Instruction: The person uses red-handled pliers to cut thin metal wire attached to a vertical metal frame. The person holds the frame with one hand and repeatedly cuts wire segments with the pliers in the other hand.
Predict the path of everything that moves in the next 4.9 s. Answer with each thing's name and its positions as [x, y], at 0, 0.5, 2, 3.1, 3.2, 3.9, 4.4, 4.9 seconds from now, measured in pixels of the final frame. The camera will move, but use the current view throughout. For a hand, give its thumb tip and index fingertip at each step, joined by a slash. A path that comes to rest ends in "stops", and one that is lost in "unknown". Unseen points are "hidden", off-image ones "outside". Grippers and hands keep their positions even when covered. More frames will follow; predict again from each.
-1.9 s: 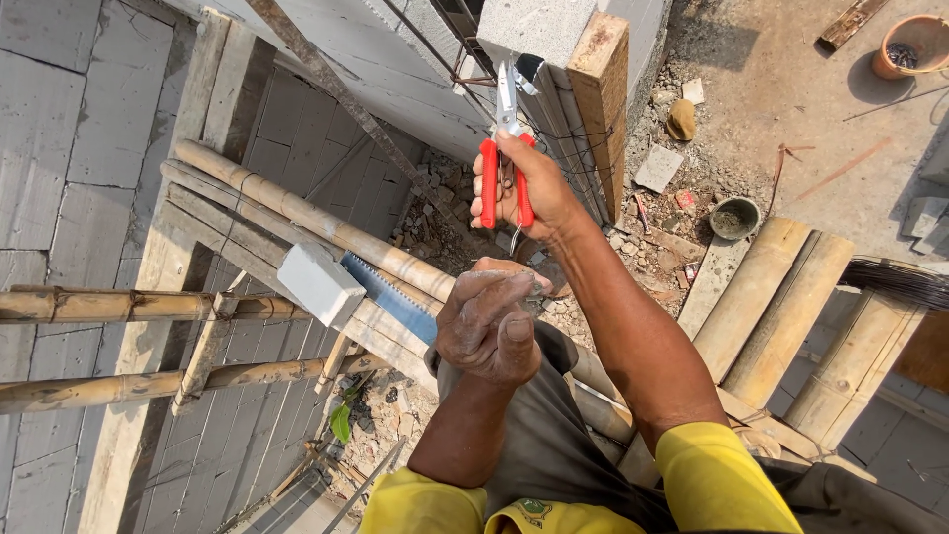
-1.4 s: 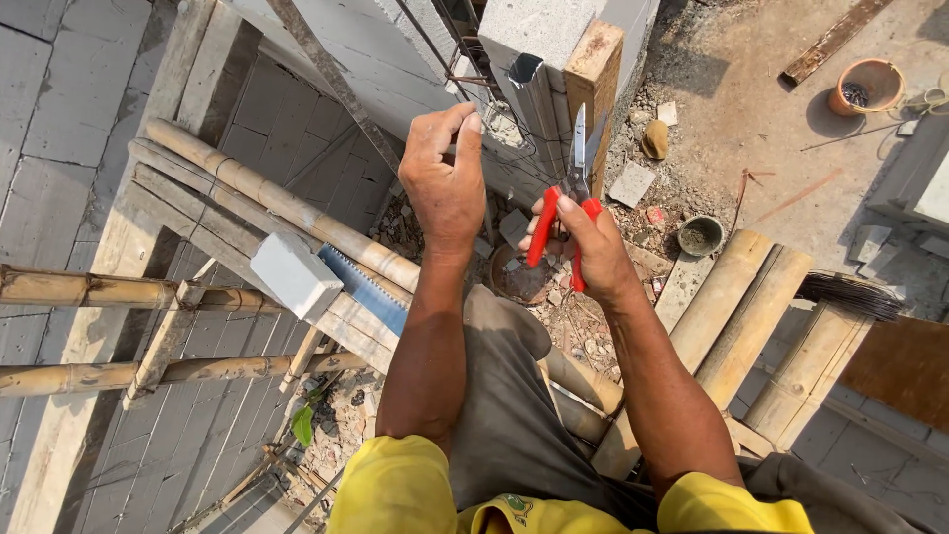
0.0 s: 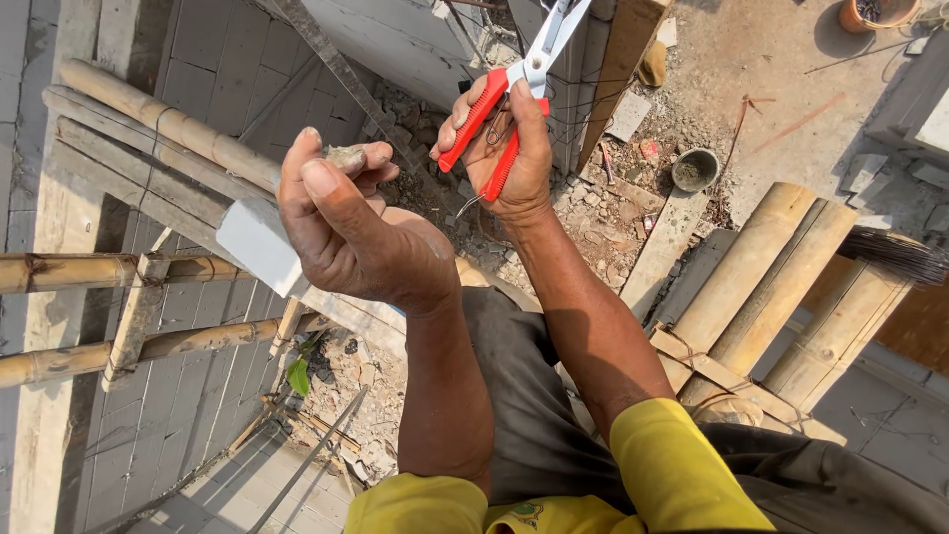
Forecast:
red-handled cutting pliers: [517, 86] [524, 96] [540, 97] [534, 91] [533, 90] [526, 74] [525, 77] [526, 96]
small grey stone: [346, 159] [342, 164] [353, 170] [354, 166] [412, 128] hidden hidden hidden
left hand: [313, 175]/[324, 141] [306, 183]/[309, 142] [306, 189]/[318, 146] [308, 185]/[317, 136] [353, 140]/[357, 104] [577, 131]/[500, 70] [558, 112]/[515, 96] [562, 117]/[450, 74]
right hand: [527, 86]/[476, 104] [531, 90]/[488, 116] [549, 90]/[498, 112] [537, 91]/[489, 101] [534, 91]/[489, 102] [513, 67]/[485, 112] [509, 62]/[485, 115] [533, 83]/[483, 110]

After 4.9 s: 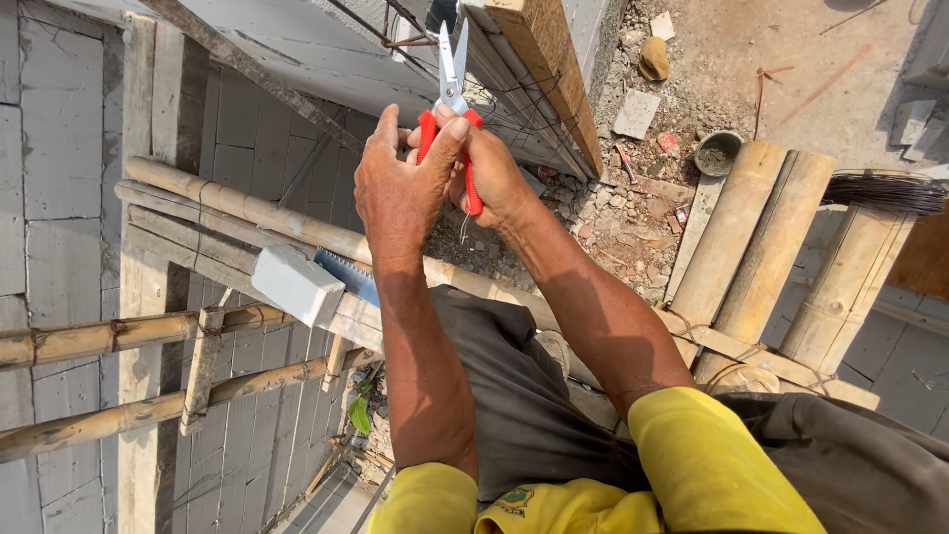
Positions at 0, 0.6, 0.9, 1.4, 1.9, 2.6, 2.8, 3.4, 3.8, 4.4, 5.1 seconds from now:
red-handled cutting pliers: [451, 116] [497, 93] [498, 91] [502, 78] [543, 65] [555, 26] [567, 22] [559, 22] [556, 15] [566, 16] [572, 11]
left hand: [470, 126]/[389, 111] [433, 129]/[373, 113] [397, 125]/[353, 115] [375, 132]/[336, 122] [390, 108]/[355, 95] [405, 93]/[380, 72] [403, 91]/[381, 75] [396, 90]/[379, 73] stops
right hand: [453, 104]/[419, 134] [498, 81]/[476, 131] [491, 83]/[484, 129] [491, 70]/[500, 121] [526, 108]/[581, 71] [565, 59]/[587, 7] [582, 40]/[601, 0] [577, 38]/[590, 3] [570, 26]/outside [585, 8]/outside [576, 27]/outside

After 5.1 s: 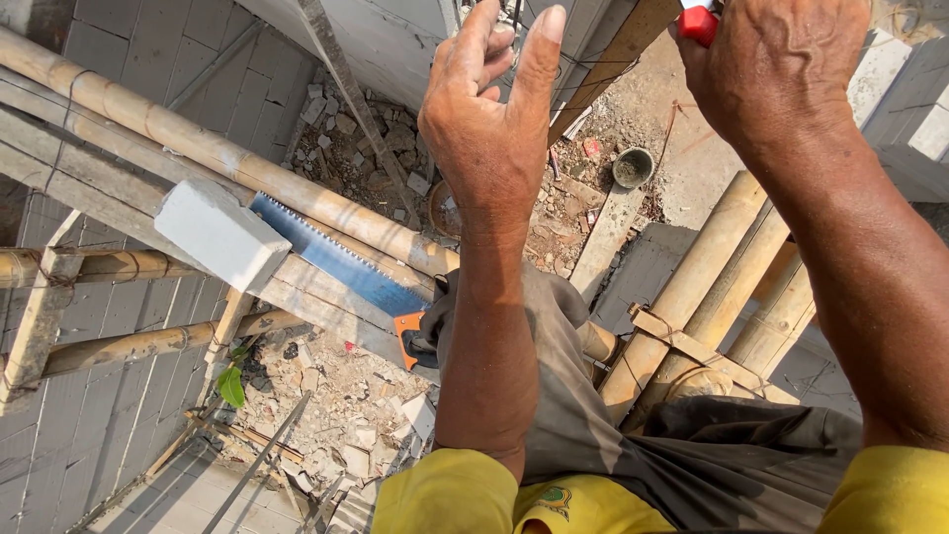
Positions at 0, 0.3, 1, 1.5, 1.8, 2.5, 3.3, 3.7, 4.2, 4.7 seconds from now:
red-handled cutting pliers: [698, 18] [694, 17] [686, 22] [682, 23] [773, 39] outside outside outside outside outside
left hand: [554, 41]/[506, 8] [556, 41]/[505, 9] [563, 42]/[512, 3] [558, 40]/[509, 3] [530, 14]/outside unknown
right hand: [694, 36]/[742, 13] [701, 26]/[750, 20] [707, 23]/[738, 25] [703, 26]/[734, 14] [739, 18]/[781, 23] [920, 117]/outside outside outside outside [903, 114]/outside

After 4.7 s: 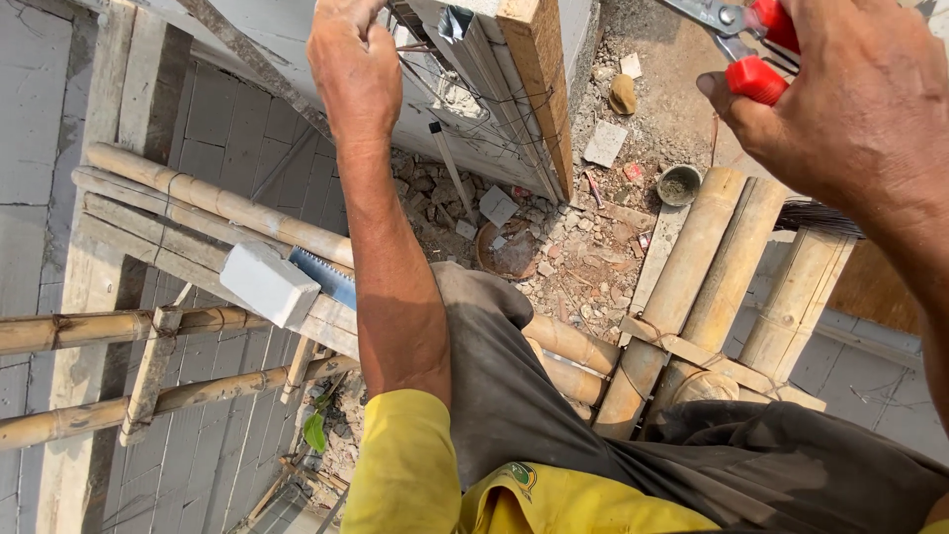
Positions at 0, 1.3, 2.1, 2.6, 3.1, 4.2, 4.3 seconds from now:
red-handled cutting pliers: [753, 44] [550, 53] [546, 53] hidden hidden [436, 94] [439, 88]
left hand: [379, 35]/[396, 7] [297, 92]/[309, 85] [293, 92]/[307, 80] [296, 91]/[317, 86] [291, 92]/[310, 84] [282, 97]/[289, 80] [277, 100]/[284, 80]
right hand: [717, 93]/[780, 24] [552, 31]/[579, 45] [550, 40]/[584, 45] [565, 38]/[590, 42] unknown

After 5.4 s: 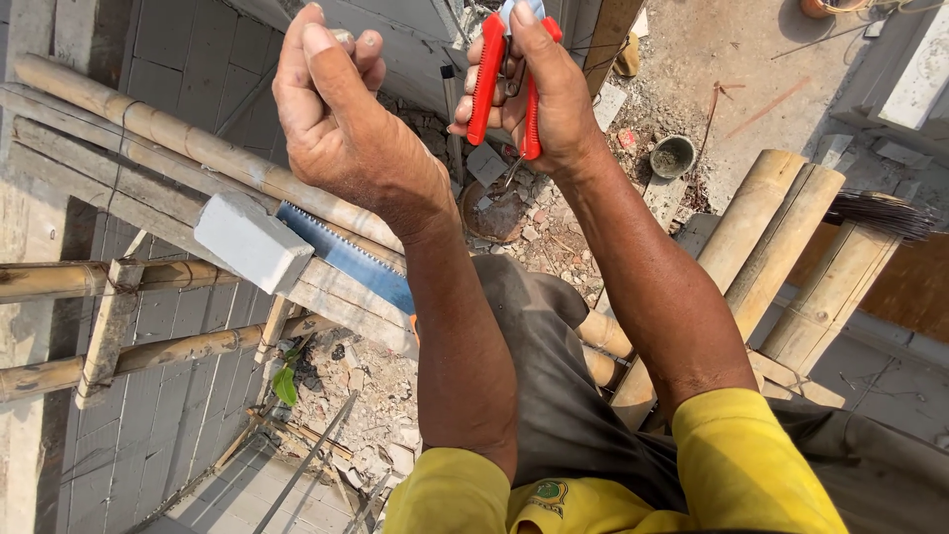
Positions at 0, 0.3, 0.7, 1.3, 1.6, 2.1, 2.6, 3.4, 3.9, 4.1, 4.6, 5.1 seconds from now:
red-handled cutting pliers: [517, 37] [533, 43] [551, 48] [540, 77] [526, 78] [493, 47] [510, 64] [504, 97] [505, 48] [509, 33] [502, 32] [502, 98]
small grey stone: [341, 40] [340, 39] [345, 49] [346, 45] [344, 47] [323, 55] [336, 44] [360, 17] [394, 10] [390, 11] [373, 19] [372, 3]
left hand: [317, 51]/[323, 23] [314, 48]/[323, 21] [318, 48]/[322, 20] [320, 48]/[320, 18] [318, 51]/[322, 23] [294, 61]/[296, 28] [305, 52]/[307, 19] [334, 11]/outside outside outside [346, 15]/outside outside
right hand: [538, 14]/[477, 55] [552, 20]/[496, 55] [571, 27]/[515, 60] [542, 58]/[517, 99] [538, 56]/[492, 86] [512, 12]/[463, 42] [518, 33]/[474, 76] [491, 85]/[486, 118] [502, 28]/[468, 76] [507, 4]/[472, 59] [503, 6]/[462, 62] [485, 112]/[485, 98]

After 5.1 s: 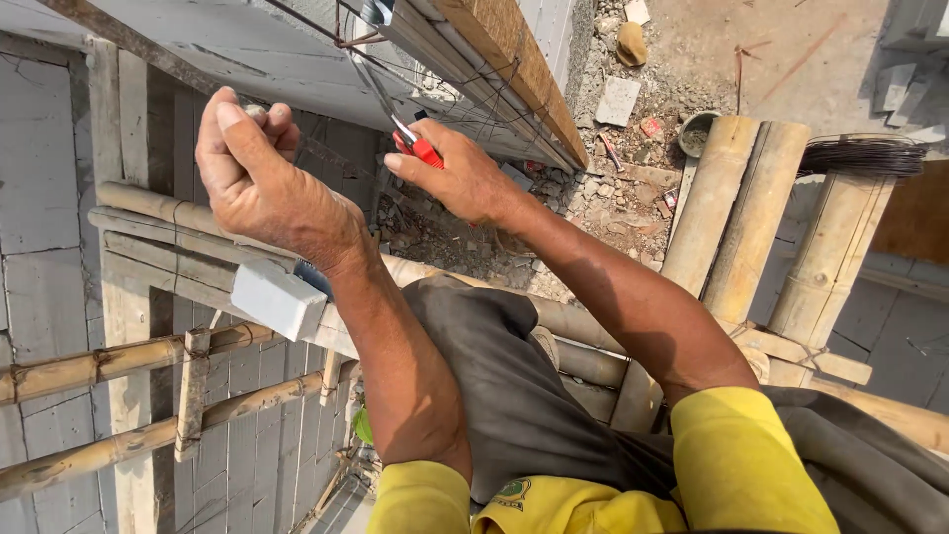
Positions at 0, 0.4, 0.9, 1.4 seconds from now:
red-handled cutting pliers: [414, 144] outside outside outside
left hand: [230, 114]/[239, 92] [580, 64]/[564, 8] [909, 120]/[938, 41] [904, 243]/outside
right hand: [393, 160]/[407, 146] outside outside outside/[863, 83]

